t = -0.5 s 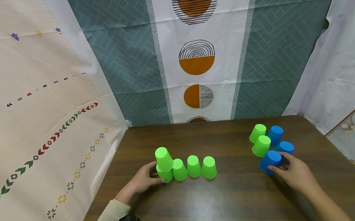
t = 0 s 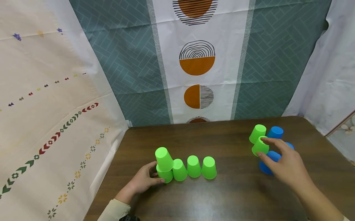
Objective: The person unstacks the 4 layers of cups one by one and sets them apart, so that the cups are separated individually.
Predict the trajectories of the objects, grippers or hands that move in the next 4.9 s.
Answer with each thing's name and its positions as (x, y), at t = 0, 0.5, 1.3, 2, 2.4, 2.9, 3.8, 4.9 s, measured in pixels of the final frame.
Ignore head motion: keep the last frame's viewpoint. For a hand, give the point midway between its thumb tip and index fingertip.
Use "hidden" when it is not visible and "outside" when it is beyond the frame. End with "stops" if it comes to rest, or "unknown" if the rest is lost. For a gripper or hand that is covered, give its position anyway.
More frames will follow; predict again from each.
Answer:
green plastic cup: (164, 159) (164, 159) (164, 157) (170, 154) (195, 148) (242, 146) (306, 159) (292, 168)
right hand: (257, 147) (197, 147) (159, 153) (165, 153) (192, 148) (242, 145) (309, 156) (295, 165)

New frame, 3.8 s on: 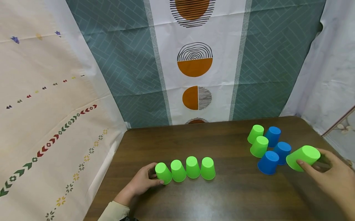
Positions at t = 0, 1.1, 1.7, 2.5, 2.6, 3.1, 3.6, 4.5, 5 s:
green plastic cup: (303, 158) (290, 167) stops
right hand: (306, 155) (292, 164) (293, 164) (292, 165) (292, 165) (284, 155) (234, 158) (205, 164) (205, 164)

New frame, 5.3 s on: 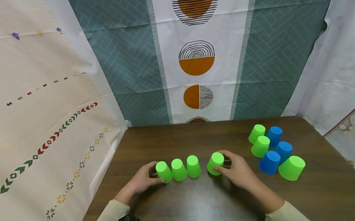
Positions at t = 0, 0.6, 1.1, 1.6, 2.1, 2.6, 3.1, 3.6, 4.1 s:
green plastic cup: (216, 163) (226, 162) (234, 163) (244, 163) (254, 166) (264, 170) (273, 173) (279, 176) (282, 179)
right hand: (213, 161) (224, 159) (232, 159) (242, 159) (252, 163) (263, 166) (273, 169) (280, 172) (283, 174)

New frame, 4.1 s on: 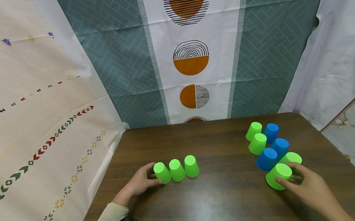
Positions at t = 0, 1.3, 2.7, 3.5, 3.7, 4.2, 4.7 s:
right hand: (279, 171) (279, 174) (236, 158) (205, 161) (201, 163) (191, 164) (188, 165)

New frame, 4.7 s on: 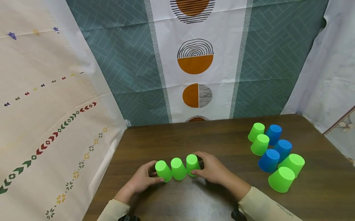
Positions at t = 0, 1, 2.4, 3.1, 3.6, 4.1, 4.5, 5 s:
green plastic cup: (193, 165) (210, 148) (236, 136) stops
right hand: (190, 164) (210, 146) (237, 134) (237, 135) (237, 135) (238, 135) (237, 135) (236, 132)

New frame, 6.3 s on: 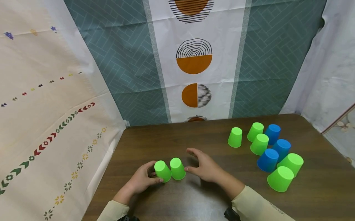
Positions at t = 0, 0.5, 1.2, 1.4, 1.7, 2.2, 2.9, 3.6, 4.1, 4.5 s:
green plastic cup: (177, 169) (177, 169) (184, 162) (192, 156) (207, 151) (226, 151) (237, 153) stops
right hand: (184, 159) (173, 167) (181, 160) (190, 155) (205, 149) (225, 147) (236, 151) (238, 152) stops

